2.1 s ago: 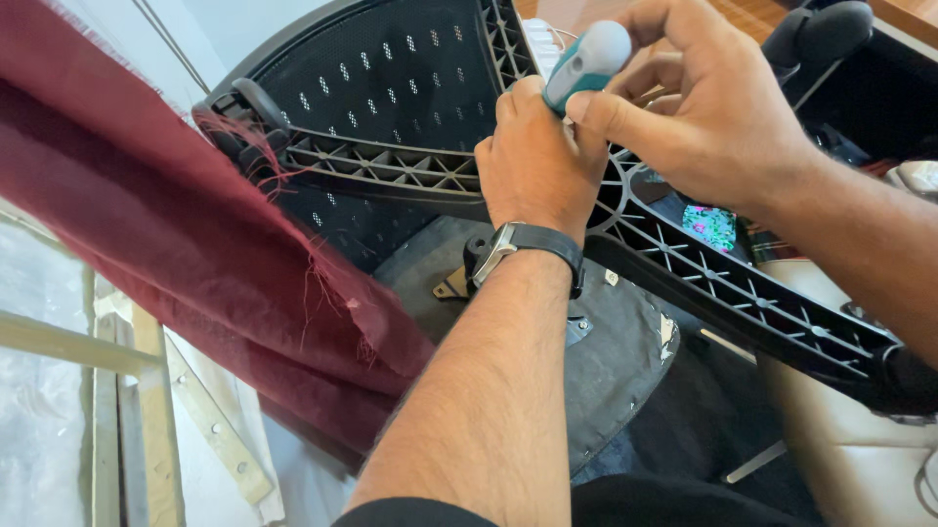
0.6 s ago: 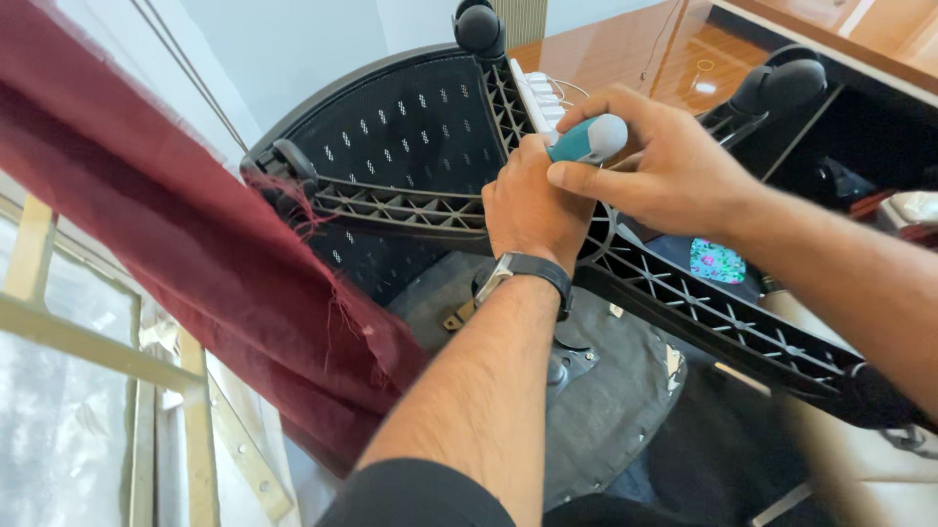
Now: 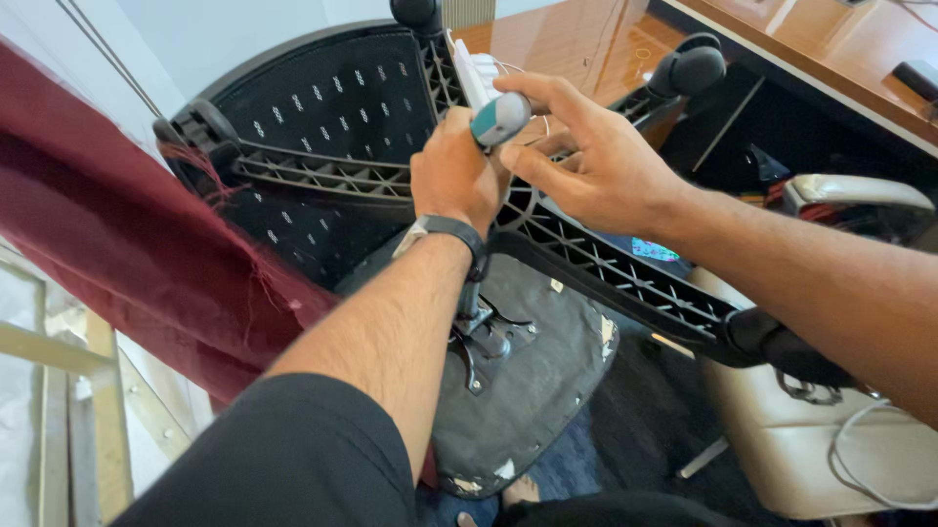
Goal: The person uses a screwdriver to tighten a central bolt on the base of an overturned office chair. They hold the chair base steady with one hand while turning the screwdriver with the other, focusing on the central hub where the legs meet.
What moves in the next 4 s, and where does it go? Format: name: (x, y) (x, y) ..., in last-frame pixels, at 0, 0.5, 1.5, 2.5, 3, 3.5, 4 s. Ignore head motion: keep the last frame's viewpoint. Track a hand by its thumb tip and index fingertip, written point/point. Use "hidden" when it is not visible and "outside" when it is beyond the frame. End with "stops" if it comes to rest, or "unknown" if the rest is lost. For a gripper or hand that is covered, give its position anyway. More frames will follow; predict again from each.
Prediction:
teal and grey screwdriver: (497, 122) (491, 120) (482, 109) (482, 128) (488, 141) (496, 143) (515, 96)
left hand: (502, 141)/(483, 125) (508, 120)/(470, 93) (505, 205)/(452, 171) (499, 204)/(464, 168) (482, 190)/(457, 114) (489, 189)/(455, 136) (504, 181)/(429, 129)
right hand: (513, 164)/(502, 78) (506, 169)/(527, 89) (478, 136)/(474, 90) (476, 157)/(463, 94) (486, 174)/(462, 109) (466, 159)/(478, 112) (509, 100)/(493, 77)

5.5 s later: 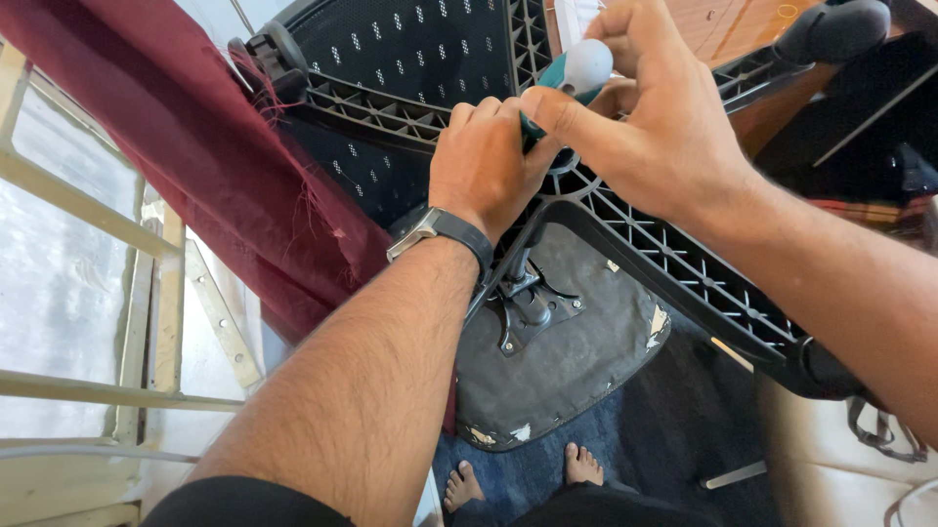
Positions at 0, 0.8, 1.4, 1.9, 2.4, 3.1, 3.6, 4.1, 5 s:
left hand: (557, 135)/(526, 119) (561, 127)/(524, 136) (556, 134)/(522, 138) (556, 136)/(523, 131) (556, 141)/(523, 133) (559, 141)/(523, 137) (558, 136)/(522, 136) (552, 142)/(520, 137) (543, 142)/(527, 120)
right hand: (532, 98)/(582, 37) (553, 109)/(548, 50) (555, 87)/(582, 44) (549, 98)/(571, 37) (550, 98)/(565, 45) (547, 91)/(581, 37) (549, 82)/(572, 41) (562, 90)/(547, 35) (552, 112)/(559, 51)

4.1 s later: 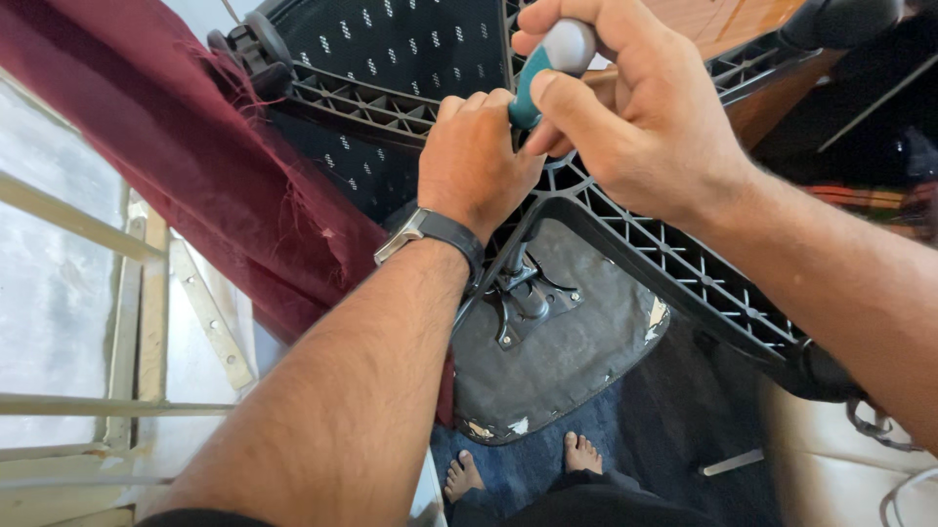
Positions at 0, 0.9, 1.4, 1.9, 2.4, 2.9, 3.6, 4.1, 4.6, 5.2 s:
teal and grey screwdriver: (547, 69) (548, 56) (517, 78) (535, 79) (546, 70) (543, 75) (520, 88) (531, 78) (528, 77) (520, 91)
left hand: (546, 132)/(513, 127) (537, 133)/(520, 110) (551, 124)/(508, 118) (556, 122)/(513, 123) (548, 123)/(515, 122) (548, 123)/(513, 115) (548, 116)/(507, 107) (558, 123)/(511, 114) stops
right hand: (551, 80)/(534, 20) (541, 104)/(548, 37) (520, 101)/(525, 37) (533, 95)/(535, 43) (537, 104)/(555, 41) (544, 106)/(569, 106) (549, 84)/(561, 97) (520, 97)/(515, 42) (538, 95)/(522, 63) (545, 53)/(551, 59)

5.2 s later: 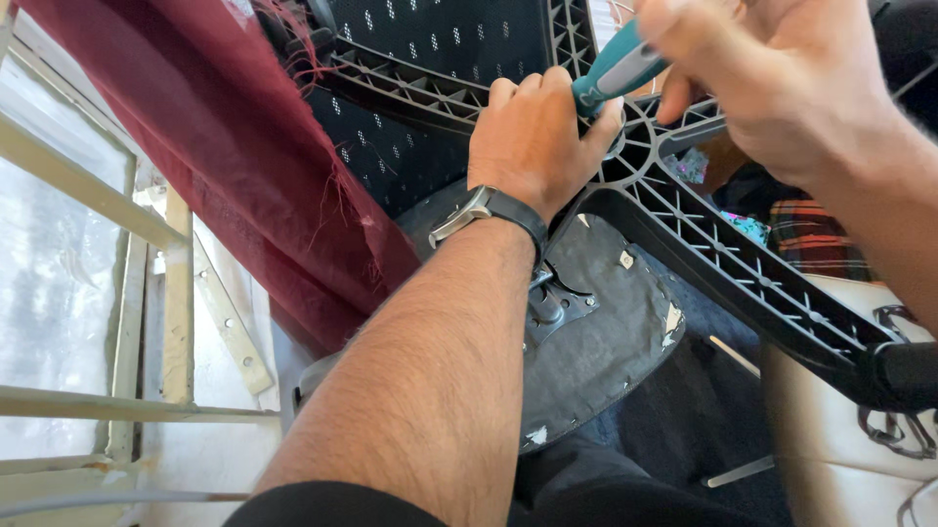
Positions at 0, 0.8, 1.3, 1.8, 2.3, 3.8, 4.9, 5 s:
teal and grey screwdriver: (620, 66) (625, 55) (626, 48) (626, 58) (626, 57) (629, 54) (639, 57) (645, 53)
right hand: (661, 24)/(658, 34) outside/(685, 30) outside/(688, 31) (681, 5)/(676, 50) outside/(684, 26) outside/(705, 27) (643, 121)/(641, 25) (608, 97)/(634, 28)

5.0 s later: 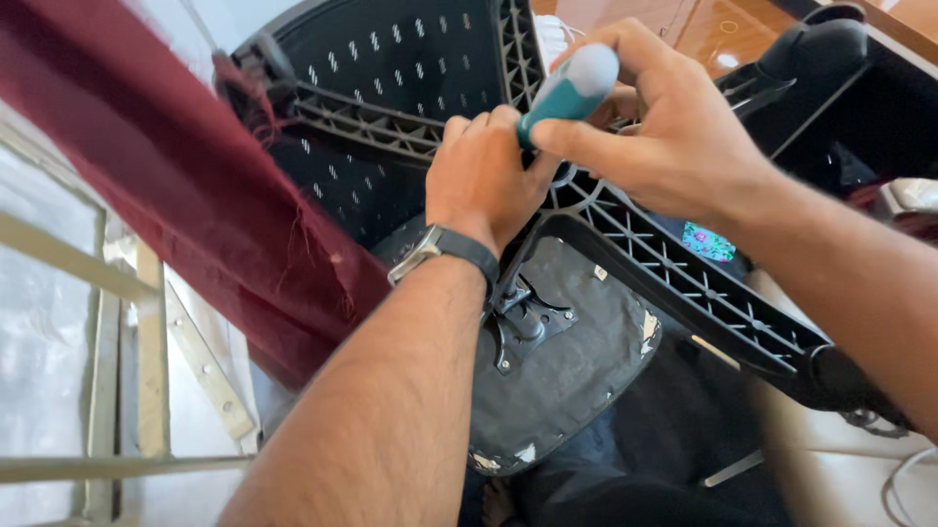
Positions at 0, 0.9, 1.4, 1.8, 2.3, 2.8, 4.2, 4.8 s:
teal and grey screwdriver: (567, 94) (557, 99) (559, 91) (558, 96) (564, 92) (547, 99) (540, 88) (528, 90)
left hand: (556, 141)/(518, 140) (553, 145)/(511, 147) (556, 141)/(514, 143) (559, 140)/(513, 137) (555, 139)/(512, 137) (556, 135)/(512, 135) (512, 139)/(480, 133) (494, 134)/(477, 128)
right hand: (539, 135)/(555, 71) (551, 122)/(559, 71) (547, 110)/(552, 67) (542, 100)/(546, 77) (607, 26)/(605, 62) (561, 92)/(561, 74) (519, 128)/(528, 64) (543, 85)/(548, 64)

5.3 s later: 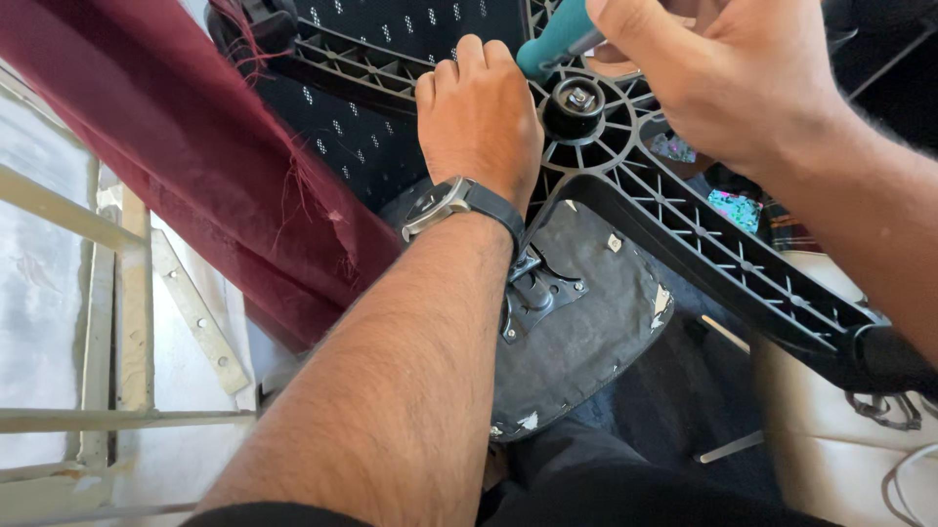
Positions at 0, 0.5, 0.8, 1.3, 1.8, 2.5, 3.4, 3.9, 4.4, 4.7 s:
teal and grey screwdriver: (564, 32) (573, 40) (589, 31) (581, 44) (595, 43) (585, 47) (586, 36) (587, 25) (590, 32) (603, 41)
left hand: (505, 84)/(498, 76) (532, 88)/(508, 78) (526, 96)/(500, 87) (538, 96)/(519, 59) (532, 97)/(522, 70) (532, 109)/(515, 77) (535, 107)/(518, 71) (515, 97)/(515, 74) (525, 100)/(515, 86) (536, 94)/(521, 92)
right hand: (612, 3)/(598, 14) (620, 21)/(607, 32) (640, 38)/(631, 46) (619, 8)/(623, 46) outside/(639, 30) (638, 14)/(636, 28) outside/(641, 22) outside/(639, 17) (657, 3)/(638, 15) outside/(666, 35)

